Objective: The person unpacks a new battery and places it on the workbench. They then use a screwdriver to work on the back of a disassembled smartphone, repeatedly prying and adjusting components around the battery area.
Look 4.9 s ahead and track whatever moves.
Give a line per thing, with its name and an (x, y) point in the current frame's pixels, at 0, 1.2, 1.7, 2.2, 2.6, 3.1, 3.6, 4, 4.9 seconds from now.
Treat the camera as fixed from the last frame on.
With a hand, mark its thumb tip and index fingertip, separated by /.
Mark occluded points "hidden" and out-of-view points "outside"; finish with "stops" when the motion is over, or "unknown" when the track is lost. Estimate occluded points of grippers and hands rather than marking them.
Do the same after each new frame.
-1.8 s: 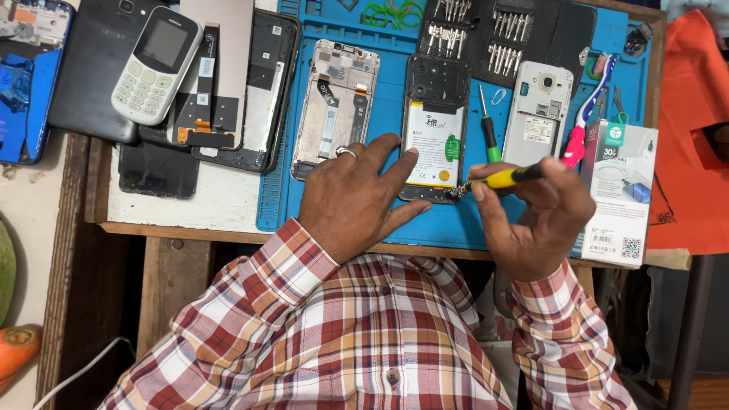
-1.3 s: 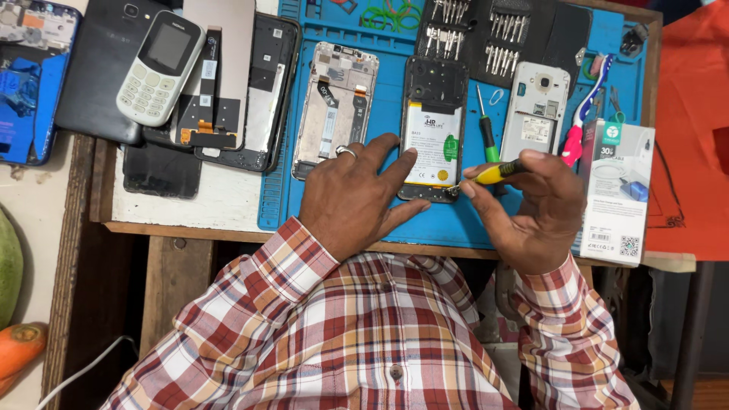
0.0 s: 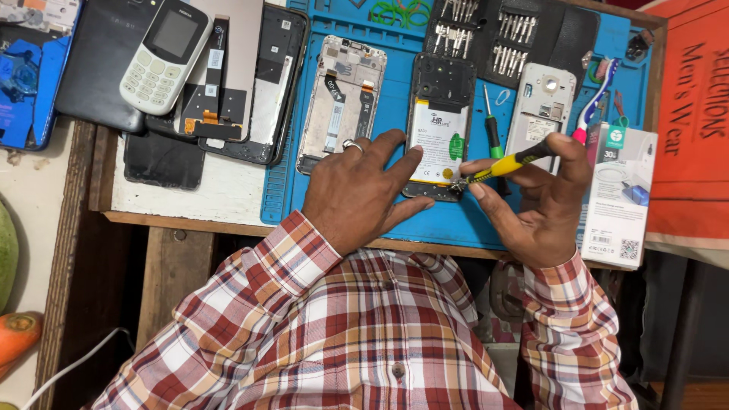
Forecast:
yellow and black screwdriver: (507, 165) (493, 173) (487, 165) (494, 168) (495, 179) (497, 171) (491, 155) (501, 166) (508, 172)
left hand: (429, 206)/(415, 152) (431, 207)/(416, 151) (359, 145)/(377, 126) (393, 184)/(385, 137) (421, 201)/(413, 145) (442, 178)/(434, 99) outside outside outside
right hand: (476, 190)/(549, 135) (461, 190)/(541, 154) (448, 193)/(519, 150) (454, 192)/(528, 146) (472, 194)/(535, 151) (458, 186)/(535, 149) (455, 167)/(530, 129) (463, 179)/(534, 145) (472, 176)/(554, 141)

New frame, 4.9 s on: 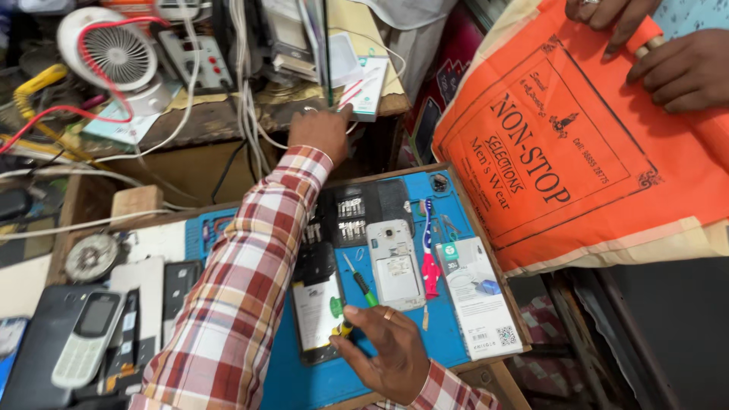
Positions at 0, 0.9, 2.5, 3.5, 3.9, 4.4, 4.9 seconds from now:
yellow and black screwdriver: (344, 329) (344, 311) hidden (347, 330) (341, 334) (350, 330) (351, 331)
white data cable box: (480, 298) (475, 283) (453, 277) stops
left hand: (338, 128)/(345, 112) (465, 241)/(481, 236) (346, 184)/(345, 142) (315, 353)/(294, 315) unknown
right hand: (334, 339)/(347, 302) (332, 327)/(346, 291) (329, 319)/(329, 295) (330, 345)/(352, 301) (327, 350)/(351, 304) (334, 348)/(357, 304) (336, 350)/(359, 305)

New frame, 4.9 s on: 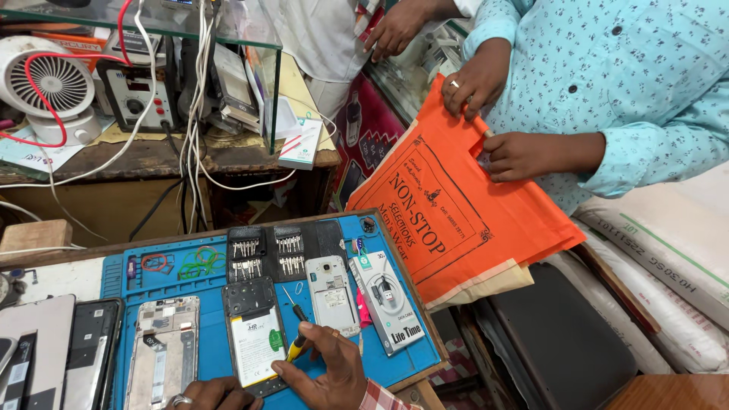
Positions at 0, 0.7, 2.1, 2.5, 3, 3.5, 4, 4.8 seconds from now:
yellow and black screwdriver: (295, 350) (293, 349) (288, 349) (300, 343) (307, 336) (309, 334) (319, 328) (318, 327)
right hand: (279, 372)/(305, 323) (283, 371)/(299, 316) (282, 371)/(292, 325) (291, 363)/(311, 318) (300, 361)/(317, 304) (307, 359)/(318, 305) (314, 354)/(330, 296) (314, 355)/(326, 299)

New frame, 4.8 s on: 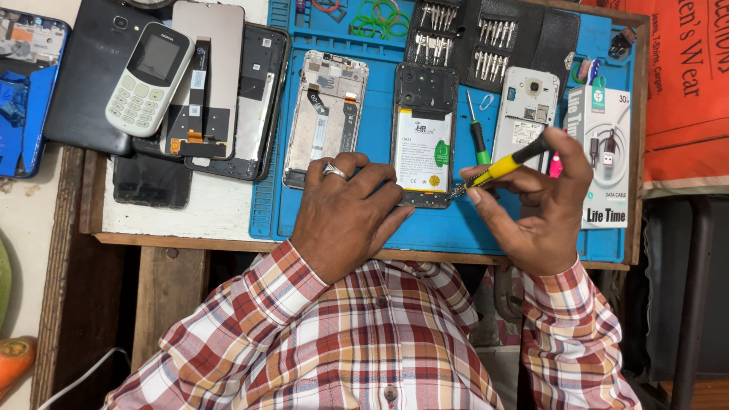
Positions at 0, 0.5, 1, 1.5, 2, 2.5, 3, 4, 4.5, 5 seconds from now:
yellow and black screwdriver: (502, 166) (497, 176) (494, 179) (479, 182) (478, 185) (478, 183) (473, 182) (471, 181) (481, 175) (466, 167)
left hand: (408, 212)/(395, 196) (406, 211)/(394, 193) (404, 213)/(389, 200) (395, 219)/(382, 202) (400, 218)/(386, 202) (393, 187)/(369, 121) (328, 3)/outside (403, 212)/(381, 197) (404, 220)/(383, 197) (397, 206)/(382, 176)
right hand: (475, 194)/(543, 135) (473, 197)/(537, 151) (466, 197)/(541, 153) (450, 205)/(508, 160) (452, 199)/(513, 158) (460, 202)/(507, 156) (452, 203)/(506, 155) (456, 203)/(504, 155) (456, 190)/(521, 149) (447, 185)/(494, 136)

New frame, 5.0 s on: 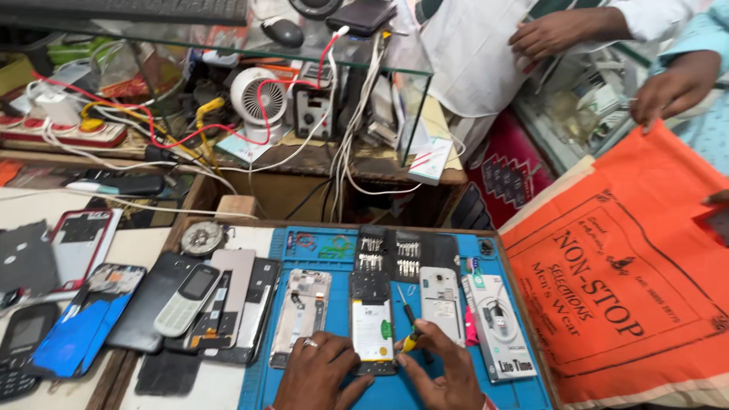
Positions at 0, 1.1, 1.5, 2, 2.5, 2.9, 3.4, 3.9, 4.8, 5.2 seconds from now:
left hand: (368, 384)/(356, 361) (354, 348)/(347, 311) (269, 295)/(301, 273) (212, 295)/(288, 267) (293, 244)/(289, 214) (370, 169)/(362, 141) (361, 382)/(359, 351) (357, 388)/(351, 369) stops

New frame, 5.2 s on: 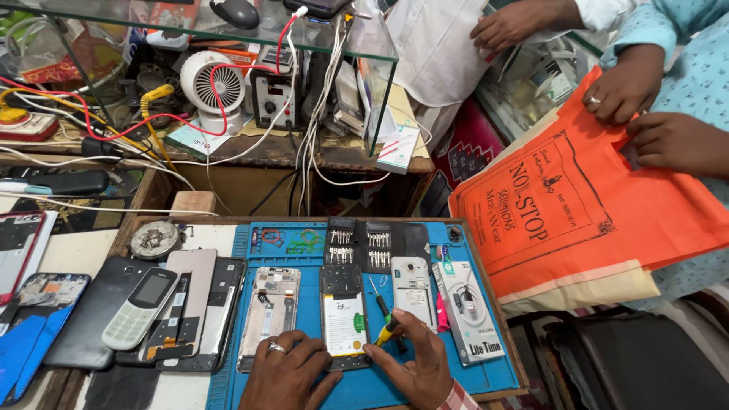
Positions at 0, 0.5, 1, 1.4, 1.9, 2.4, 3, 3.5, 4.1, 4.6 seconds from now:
yellow and black screwdriver: (385, 334) (382, 341) (387, 336) (385, 340) (396, 333) (403, 325) (393, 330) (390, 334) (384, 342) (377, 346)
right hand: (372, 354)/(397, 308) (375, 361)/(387, 317) (374, 358)/(396, 311) (378, 359)/(394, 312) (391, 357)/(406, 302) (395, 351)/(417, 294) (382, 357)/(412, 300) (380, 359)/(408, 307) (375, 364)/(397, 318) (370, 363)/(390, 316)

